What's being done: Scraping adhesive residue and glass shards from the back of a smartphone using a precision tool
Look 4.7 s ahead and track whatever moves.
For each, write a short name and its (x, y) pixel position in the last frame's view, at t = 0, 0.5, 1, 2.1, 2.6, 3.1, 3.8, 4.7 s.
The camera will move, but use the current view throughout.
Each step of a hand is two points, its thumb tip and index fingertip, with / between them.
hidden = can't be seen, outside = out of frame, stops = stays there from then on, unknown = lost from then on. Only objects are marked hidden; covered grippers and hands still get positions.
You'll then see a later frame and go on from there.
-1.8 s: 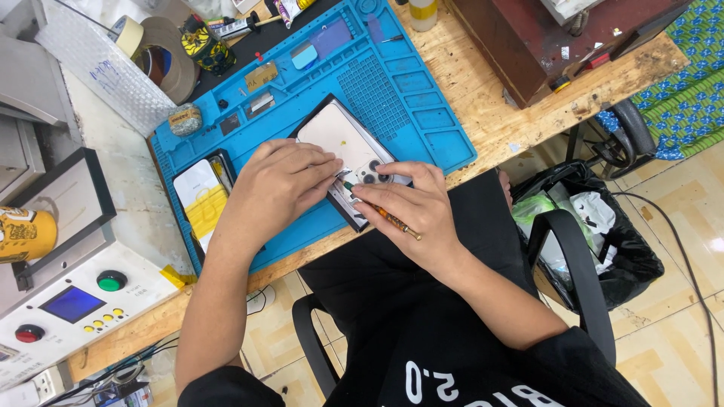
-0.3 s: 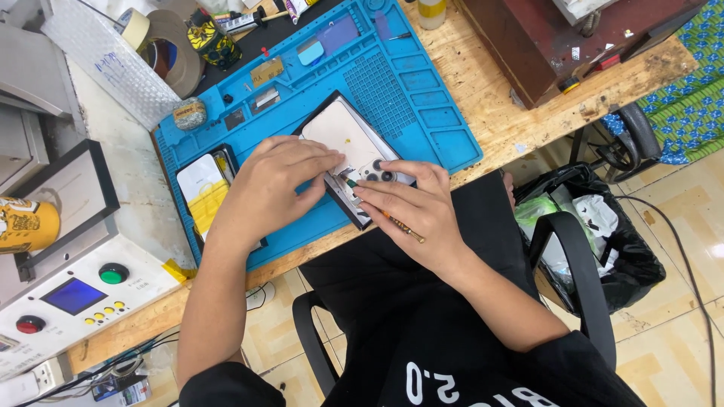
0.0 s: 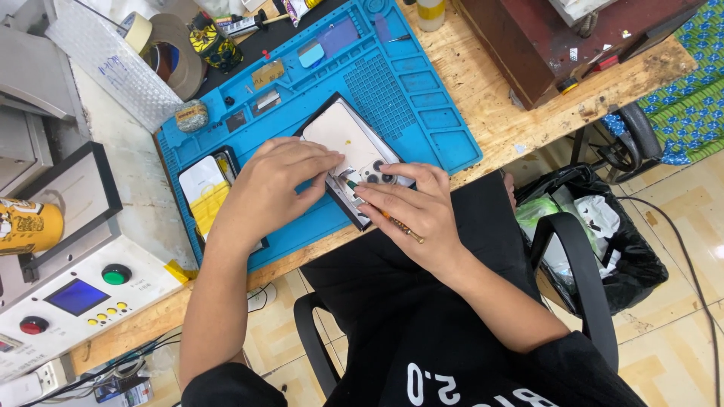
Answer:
left hand: (324, 175)/(341, 163) (333, 182)/(342, 168) (335, 184)/(346, 167) (334, 181)/(329, 175) (330, 179)/(329, 172) (328, 181)/(329, 175) (331, 182)/(326, 181) (332, 181)/(326, 183)

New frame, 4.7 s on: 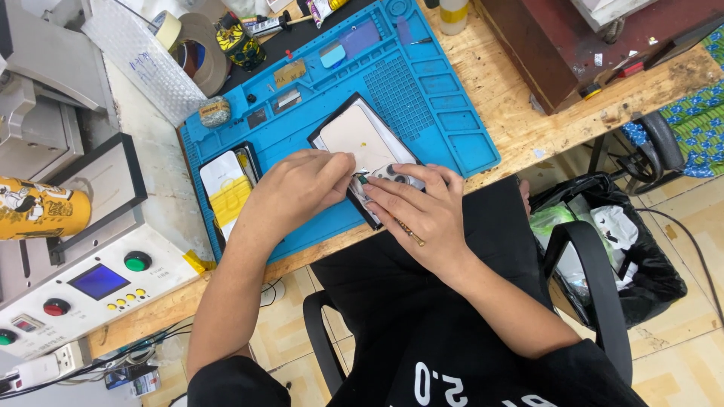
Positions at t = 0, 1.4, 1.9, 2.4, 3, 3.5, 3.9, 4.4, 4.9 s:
left hand: (349, 178)/(343, 180) (345, 177)/(344, 175) (344, 177)/(342, 178) (346, 177)/(347, 173) (344, 175)/(363, 154) (346, 179)/(356, 167) stops

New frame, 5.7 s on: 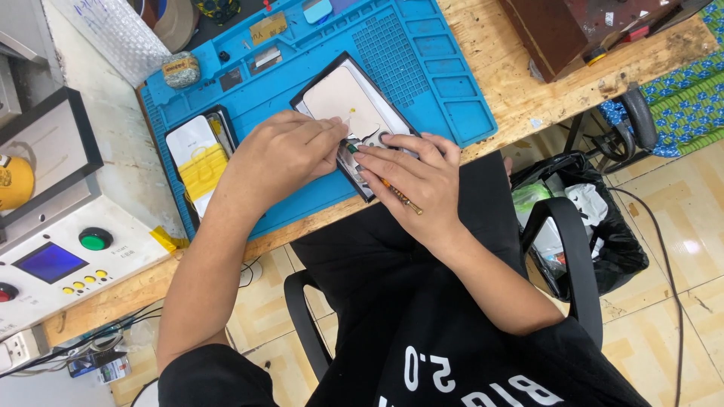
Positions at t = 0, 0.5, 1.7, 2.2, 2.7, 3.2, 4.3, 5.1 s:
orange-handled precision tool: (385, 182) (384, 183) (423, 180) (428, 177) (427, 179) (427, 181) (415, 191) (413, 195)
left hand: (338, 142)/(343, 135) (337, 143)/(343, 136) (340, 154)/(347, 134) (375, 147)/(377, 124) (373, 137)/(375, 127) (372, 135)/(373, 127) (362, 135)/(363, 129) (360, 134)/(358, 135)
right hand: (359, 171)/(355, 159) (359, 170)/(356, 162) (391, 159)/(395, 149) (396, 156)/(406, 143) (396, 159)/(405, 144) (391, 166)/(398, 151) (390, 177)/(383, 167) (385, 177)/(379, 167)

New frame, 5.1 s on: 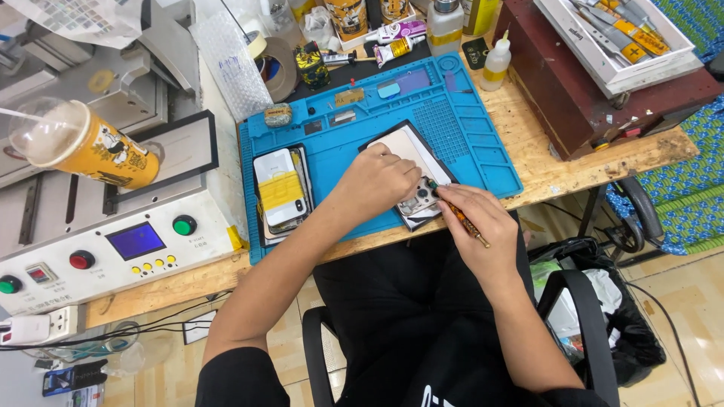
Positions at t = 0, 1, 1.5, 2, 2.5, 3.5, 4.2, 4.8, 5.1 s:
left hand: (413, 174)/(411, 175) (418, 176)/(413, 174) (421, 176)/(418, 174) (423, 176)/(419, 173) (419, 175)/(417, 173) (420, 171)/(418, 172) (422, 163)/(420, 167) (416, 155)/(420, 158) (414, 151)/(418, 155)

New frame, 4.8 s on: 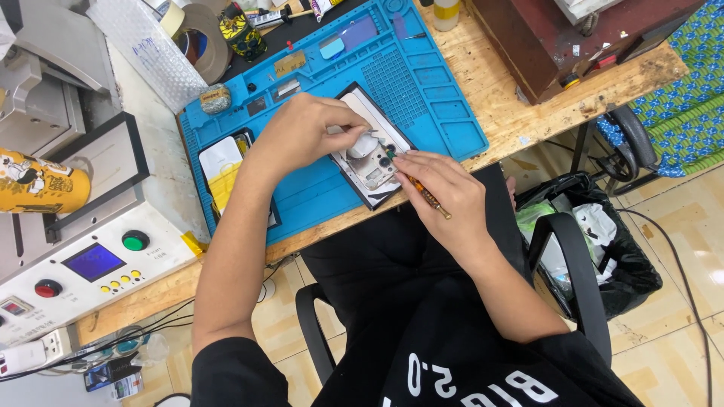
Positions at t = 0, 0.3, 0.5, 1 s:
left hand: (363, 129)/(369, 131) (360, 126)/(366, 128) (353, 123)/(362, 123) (346, 118)/(353, 118)

